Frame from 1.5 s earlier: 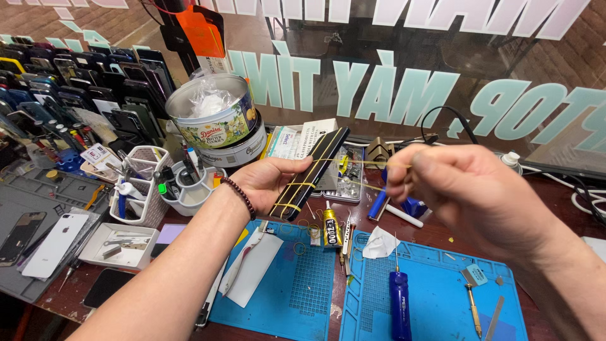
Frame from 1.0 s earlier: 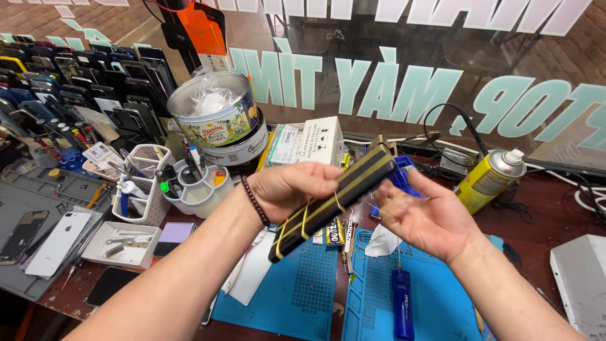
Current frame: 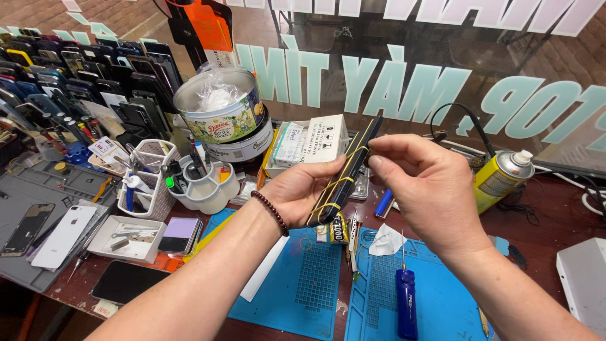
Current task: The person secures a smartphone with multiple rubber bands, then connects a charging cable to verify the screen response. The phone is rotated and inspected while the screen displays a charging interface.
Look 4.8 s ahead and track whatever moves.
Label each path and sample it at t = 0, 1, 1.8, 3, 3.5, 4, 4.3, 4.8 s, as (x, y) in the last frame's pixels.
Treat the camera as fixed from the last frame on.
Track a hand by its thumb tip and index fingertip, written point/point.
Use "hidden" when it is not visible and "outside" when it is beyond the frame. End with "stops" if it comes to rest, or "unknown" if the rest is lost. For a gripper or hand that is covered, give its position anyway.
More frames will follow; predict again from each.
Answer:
dark smartphone: (346, 171) (340, 181) (346, 185) (270, 207) (288, 217) (311, 221) (313, 196) (342, 237)
yellow rubber band: (360, 150) (340, 162) (346, 169) (275, 195) (295, 208) (320, 210) (320, 183) (348, 230)
yellow rubber band: hidden hidden hidden (324, 226) (317, 167) (352, 167) (392, 182) (382, 211)
left hand: (341, 158)/(357, 161) (330, 157)/(341, 161) (292, 142)/(344, 160) (270, 168)/(280, 173) (303, 179)/(306, 185) (334, 180)/(335, 183) (324, 152)/(333, 154) (368, 195)/(374, 203)
right hand: (377, 163)/(372, 145) (372, 167)/(357, 176) (368, 183)/(360, 189) (325, 245)/(322, 240) (323, 168)/(324, 160) (377, 155)/(375, 141) (466, 205)/(449, 189) (386, 156)/(373, 164)

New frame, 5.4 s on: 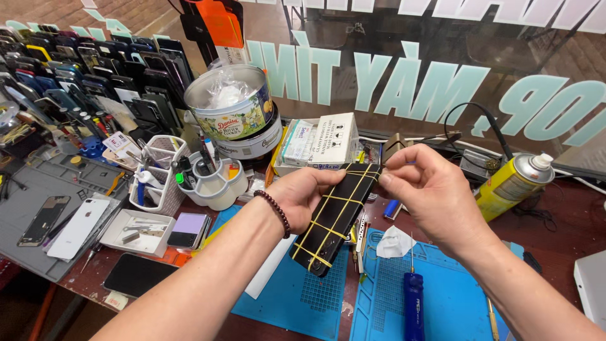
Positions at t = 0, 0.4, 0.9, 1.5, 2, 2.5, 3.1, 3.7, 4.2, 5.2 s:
dark smartphone: (336, 218) (346, 212) (353, 206) (332, 208) (339, 200) (330, 203) (353, 173) (355, 181) (356, 180) (349, 178)
yellow rubber band: (343, 200) (352, 192) (357, 192) (342, 193) (340, 183) (339, 186) (337, 168) (358, 180) stops
yellow rubber band: (364, 173) (370, 162) (364, 160) (363, 165) (352, 154) (352, 160) hidden hidden (395, 191) (385, 174)
left hand: (342, 173)/(355, 179) (347, 163)/(359, 163) (340, 153)/(354, 142) (351, 166)/(368, 170) (339, 156)/(352, 149) (335, 155)/(345, 154) (318, 123)/(327, 132) (301, 137)/(317, 157) (303, 132)/(319, 151) (308, 165)/(307, 147)
right hand: (383, 179)/(384, 169) (401, 156)/(388, 156) (388, 169)/(384, 149) (381, 155)/(365, 157) (356, 178)/(358, 192) (365, 173)/(362, 184) (393, 175)/(387, 176) (376, 194)/(386, 178) (377, 197)/(384, 185) (392, 178)/(390, 167)

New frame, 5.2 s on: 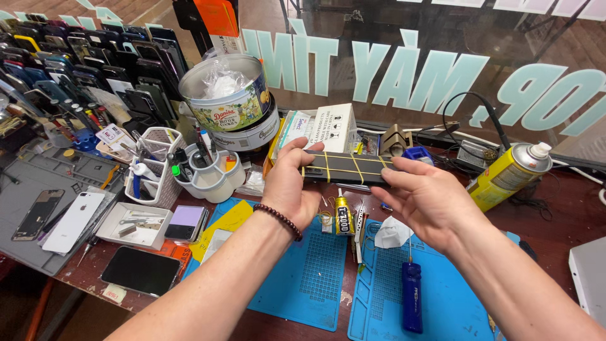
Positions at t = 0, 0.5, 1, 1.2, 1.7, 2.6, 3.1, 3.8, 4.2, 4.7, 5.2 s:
dark smartphone: (347, 169) (338, 203) (343, 214) (339, 214) (306, 211) (319, 209) (329, 208) (337, 189) (336, 216) (337, 238) (326, 217)
yellow rubber band: (357, 169) (355, 193) (355, 203) (354, 204) (318, 201) (327, 189) (355, 173) (363, 188) (376, 166) (369, 174) (360, 183)
yellow rubber band: (383, 165) (363, 163) (365, 169) (367, 171) (369, 194) hidden hidden hidden hidden hidden hidden
left hand: (307, 156)/(305, 138) (349, 182)/(357, 179) (358, 193)/(359, 185) (356, 192)/(360, 187) (312, 193)/(316, 189) (328, 201)/(335, 180) (332, 204)/(337, 183) (330, 175)/(346, 168) (334, 202)/(354, 195) (341, 226)/(350, 224) (333, 203)/(345, 196)
right hand: (391, 169)/(388, 157) (376, 172)/(372, 156) (371, 179)/(381, 182) (373, 181)/(380, 183) (373, 191)/(378, 193) (336, 193)/(338, 198) (367, 155)/(368, 169) (380, 167)/(366, 178) (410, 147)/(381, 149) (382, 154)/(344, 169) (381, 187)/(350, 198)

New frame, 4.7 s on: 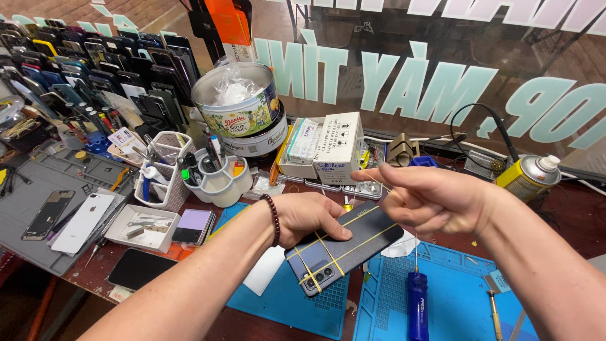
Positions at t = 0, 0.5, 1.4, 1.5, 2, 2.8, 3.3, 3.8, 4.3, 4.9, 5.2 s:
dark smartphone: (344, 246) (332, 224) (317, 163) (321, 169) (343, 222) (330, 177) (376, 205) (367, 225) (366, 182) (370, 181) (378, 189)
yellow rubber band: (377, 184) (369, 192) (387, 186) (406, 180) (354, 217) (376, 177) (384, 200) (380, 185) (373, 165) (372, 166) (377, 174)
left hand: (348, 235)/(357, 233) (340, 211)/(352, 204) (313, 154)/(325, 158) (316, 156)/(326, 160) (351, 207)/(373, 215) (325, 164)/(339, 167) (372, 184)/(390, 180) (377, 193)/(377, 187) (357, 163)/(370, 164) (347, 155)/(368, 163) (353, 166)/(366, 169)
right hand: (391, 164)/(352, 178) (391, 197)/(359, 207) (492, 175)/(495, 224) (552, 176)/(534, 223) (417, 151)/(376, 164) (429, 188)/(411, 202) (443, 145)/(436, 157) (370, 193)/(382, 185) (384, 178)/(390, 162) (397, 173)/(397, 165) (399, 179)/(400, 177)

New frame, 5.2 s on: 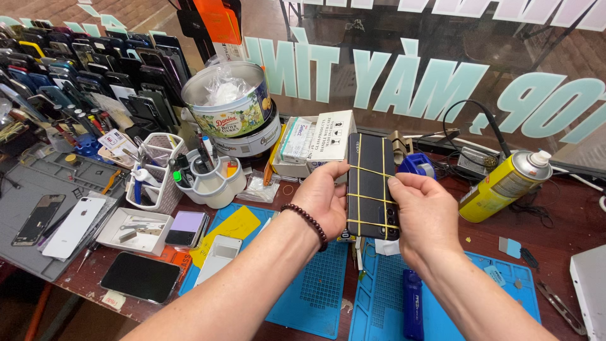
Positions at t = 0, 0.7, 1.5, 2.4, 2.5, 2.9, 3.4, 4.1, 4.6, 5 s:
dark smartphone: (372, 187) (355, 187) (324, 185) (263, 215) (269, 219) (294, 227) (290, 236) (318, 228) (328, 202) (353, 259)
yellow rubber band: (370, 171) (352, 172) (319, 170) (265, 202) (272, 206) (302, 214) (298, 226) (328, 216) (336, 187) (360, 255)
yellow rubber band: hidden hidden hidden (341, 222) (343, 221) (361, 222) (332, 198) (362, 177) (414, 208) (399, 224)
left hand: (346, 165)/(359, 167) (331, 173)/(339, 169) (306, 161)/(314, 160) (259, 183)/(263, 184) (267, 186)/(274, 185) (302, 189)/(307, 194) (300, 201)/(307, 204) (338, 188)/(341, 191) (346, 153)/(356, 159) (393, 219)/(396, 227)
right hand: (392, 177)/(394, 174) (374, 173)/(380, 170) (342, 174)/(336, 160) (339, 237)/(344, 234) (344, 230)/(350, 229) (364, 219)/(366, 223) (339, 194)/(340, 199) (391, 170)/(387, 177) (485, 244)/(446, 222) (382, 156)/(372, 164)

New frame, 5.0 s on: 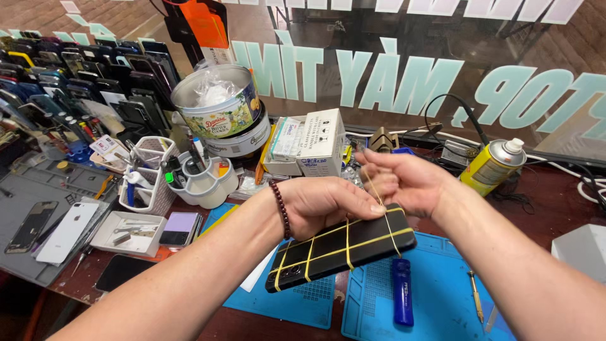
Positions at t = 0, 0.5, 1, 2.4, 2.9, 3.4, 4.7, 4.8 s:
dark smartphone: (341, 248) (309, 212) (326, 192) (341, 232) (300, 195) (331, 228) (341, 232) (335, 231)
yellow rubber band: (347, 243) (318, 198) (330, 179) (348, 221) (307, 181) (338, 222) (350, 218) (346, 212)
yellow rubber band: (386, 214) (348, 180) (376, 160) (369, 182) (356, 178) (374, 201) (371, 193) (368, 186)
left hand: (377, 208)/(381, 215) (320, 168)/(329, 174) (336, 144)/(349, 147) (356, 188)/(367, 186) (309, 158)/(317, 163) (359, 190)/(364, 193) (355, 186)/(364, 194) (351, 190)/(359, 195)
right hand: (367, 150)/(358, 159) (361, 211)/(363, 193) (431, 157)/(409, 191) (371, 167)/(365, 152) (397, 208)/(417, 226) (382, 132)/(354, 151) (374, 150)/(352, 130) (372, 161)/(349, 134)

